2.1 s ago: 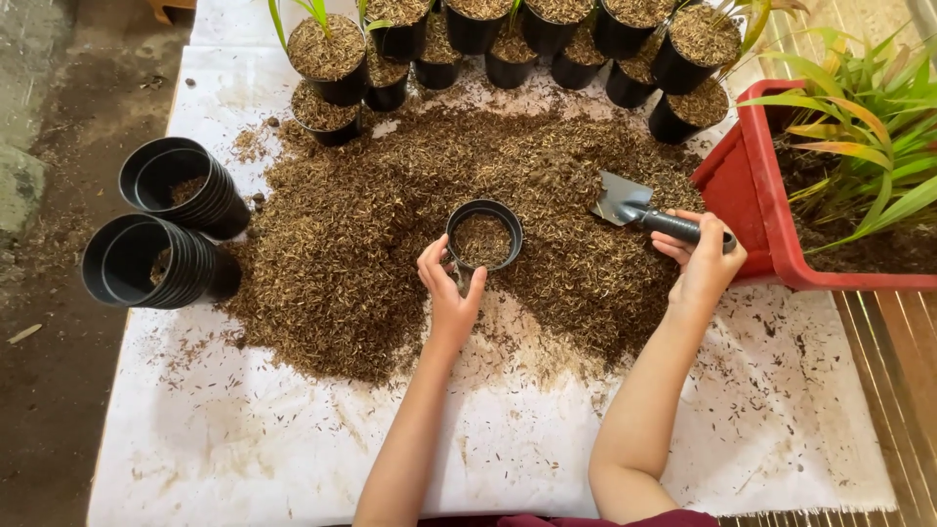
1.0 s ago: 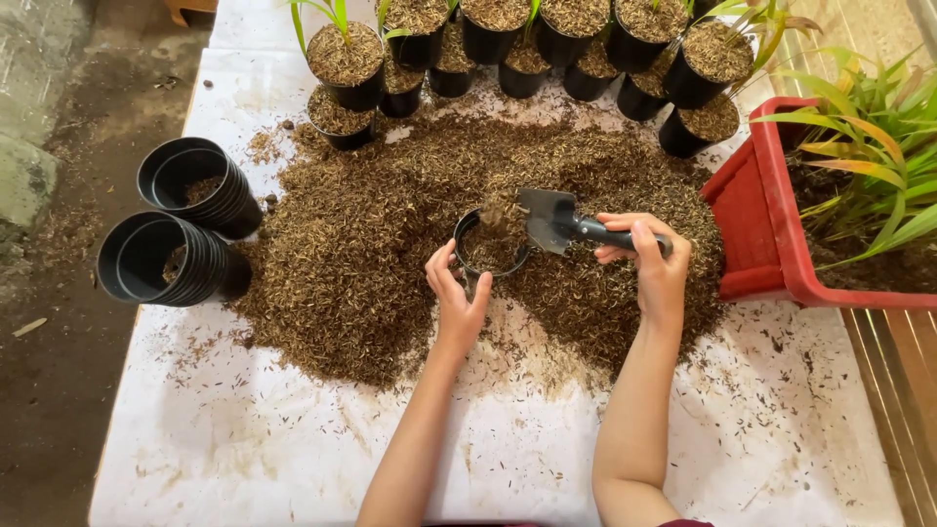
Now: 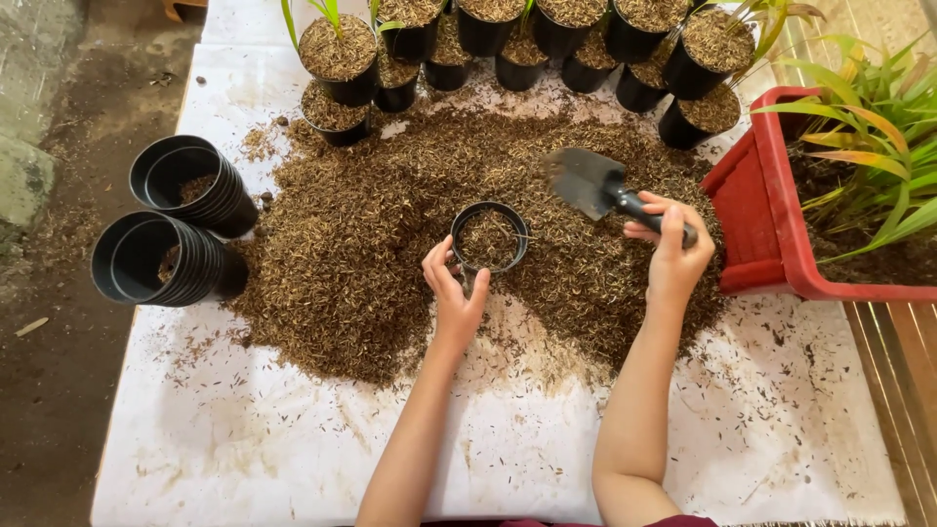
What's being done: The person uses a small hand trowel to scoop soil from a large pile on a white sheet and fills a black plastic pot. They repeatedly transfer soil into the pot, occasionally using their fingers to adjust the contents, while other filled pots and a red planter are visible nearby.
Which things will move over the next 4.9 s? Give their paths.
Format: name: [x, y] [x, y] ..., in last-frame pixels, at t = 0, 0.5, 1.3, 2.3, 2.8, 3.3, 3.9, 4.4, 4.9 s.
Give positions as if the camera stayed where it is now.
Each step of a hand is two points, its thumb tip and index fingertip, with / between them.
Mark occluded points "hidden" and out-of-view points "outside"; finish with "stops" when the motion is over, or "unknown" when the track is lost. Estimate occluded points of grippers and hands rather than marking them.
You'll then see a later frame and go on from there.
small metal hand trowel with black handle: [618, 195] [698, 202] [661, 212] [652, 222] [638, 214] [569, 232] [552, 233] [574, 222] [572, 217]
right hand: [676, 205]/[648, 214] [732, 216]/[704, 217] [702, 212]/[676, 217] [712, 216]/[685, 224] [727, 216]/[696, 223] [640, 204]/[613, 223] [599, 210]/[581, 233] [630, 213]/[607, 232] [631, 213]/[606, 233]

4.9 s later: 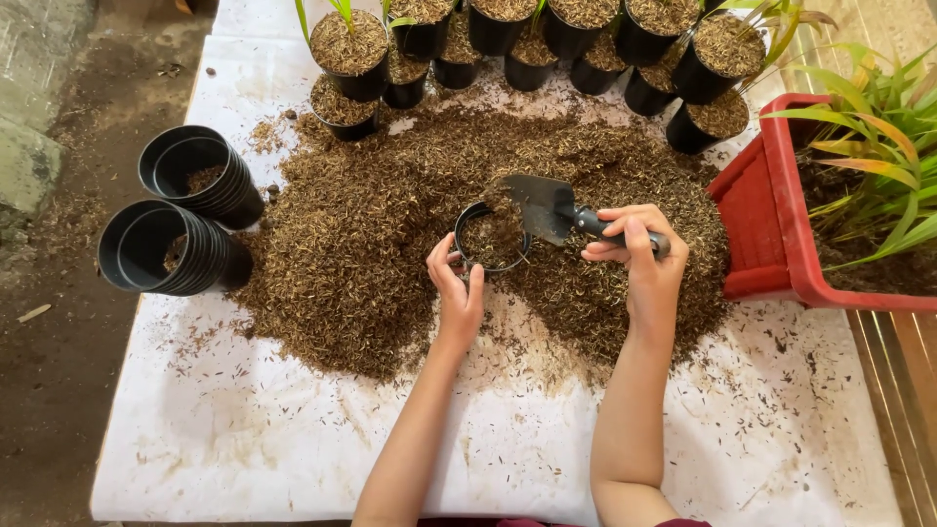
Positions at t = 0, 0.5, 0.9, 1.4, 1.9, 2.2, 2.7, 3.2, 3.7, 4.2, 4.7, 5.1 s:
small metal hand trowel with black handle: [578, 217] [589, 202] [603, 206] [594, 206] [602, 201] [574, 211] [575, 218] [561, 225] [550, 226] [568, 217] [560, 224] [565, 216]
right hand: [637, 213]/[612, 234] [637, 210]/[615, 219] [615, 239]/[605, 211] [604, 226]/[618, 201] [568, 215]/[577, 196] [535, 225]/[555, 194] [557, 211]/[560, 188] [543, 218]/[549, 206] [534, 224]/[541, 212] [554, 207]/[558, 194] [548, 217]/[549, 205] [554, 211]/[552, 198]

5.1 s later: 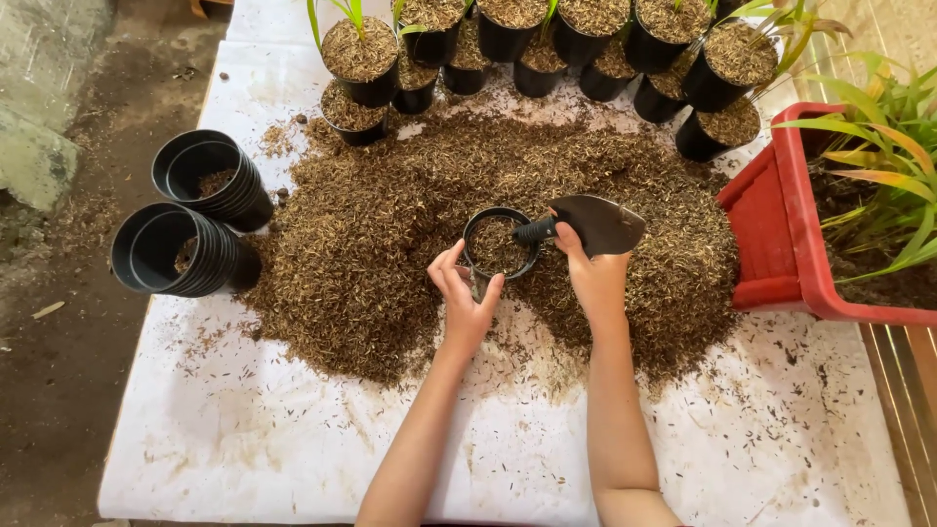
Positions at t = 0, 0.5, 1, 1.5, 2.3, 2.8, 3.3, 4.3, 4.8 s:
left hand: [499, 270]/[463, 238] [497, 269]/[461, 236] [497, 268]/[460, 233] [477, 268]/[458, 242] [491, 269]/[464, 243] [480, 266]/[465, 237] [482, 265]/[467, 237] [492, 271]/[462, 239] [469, 265]/[449, 237]

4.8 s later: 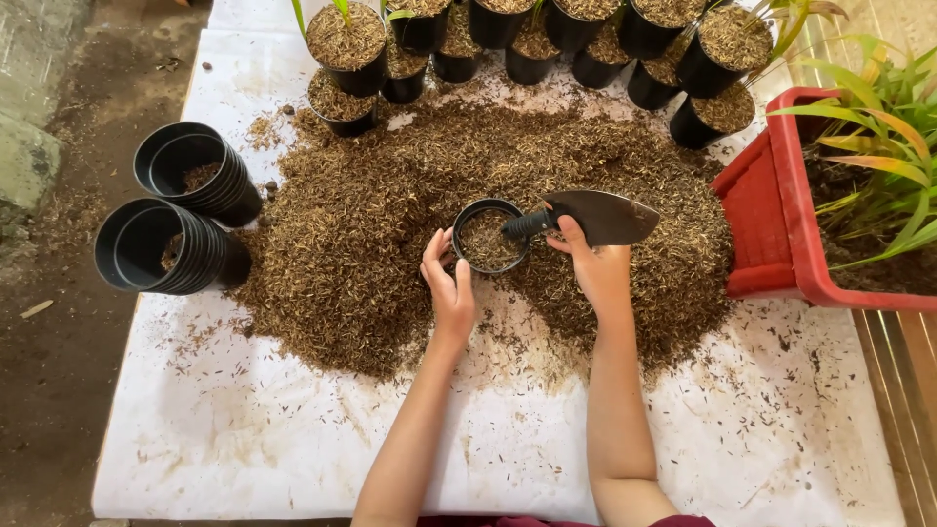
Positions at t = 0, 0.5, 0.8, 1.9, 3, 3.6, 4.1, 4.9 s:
small metal hand trowel with black handle: [571, 217] [553, 223] [571, 217] [565, 222] [560, 224] [549, 227] stops
left hand: [464, 257]/[443, 229] [498, 264]/[453, 229] [484, 262]/[454, 225] [481, 260]/[448, 223] [494, 264]/[455, 230] [477, 259]/[448, 225] stops
right hand: [566, 214]/[567, 193] [546, 220]/[540, 206] [567, 217]/[567, 195] [562, 221]/[561, 203] [561, 229]/[563, 207] [544, 226]/[540, 215] [549, 217]/[542, 206] [546, 213]/[537, 201]

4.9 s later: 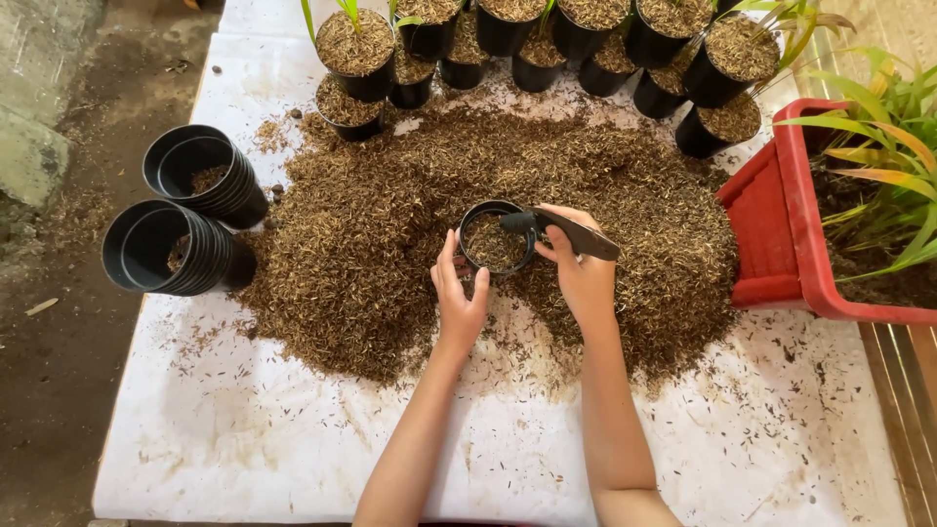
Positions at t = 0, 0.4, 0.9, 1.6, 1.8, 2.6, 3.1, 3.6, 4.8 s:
small metal hand trowel with black handle: [553, 227] [537, 235] [548, 228] [552, 229] [536, 227] [533, 233] [582, 218] [567, 222] [670, 212]
right hand: [552, 220]/[543, 207] [529, 227]/[519, 217] [544, 221]/[538, 209] [549, 221]/[544, 212] [535, 219]/[529, 208] [519, 232]/[523, 222] [540, 225]/[556, 204] [577, 247]/[604, 201] [676, 218]/[680, 206]

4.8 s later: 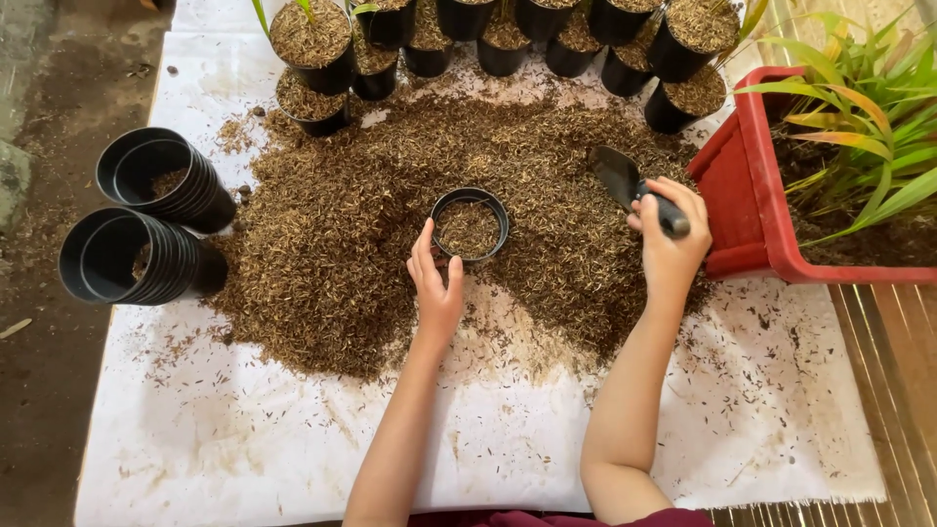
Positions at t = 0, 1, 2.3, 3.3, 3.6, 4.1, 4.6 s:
small metal hand trowel with black handle: [640, 192] [673, 193] [675, 205] [636, 215] [654, 189] [680, 201] [661, 215]
right hand: [646, 197]/[649, 184] [682, 199]/[678, 188] [695, 204]/[670, 206] [685, 213]/[667, 228] [683, 198]/[667, 206] [719, 201]/[689, 209] [718, 207]/[679, 220]

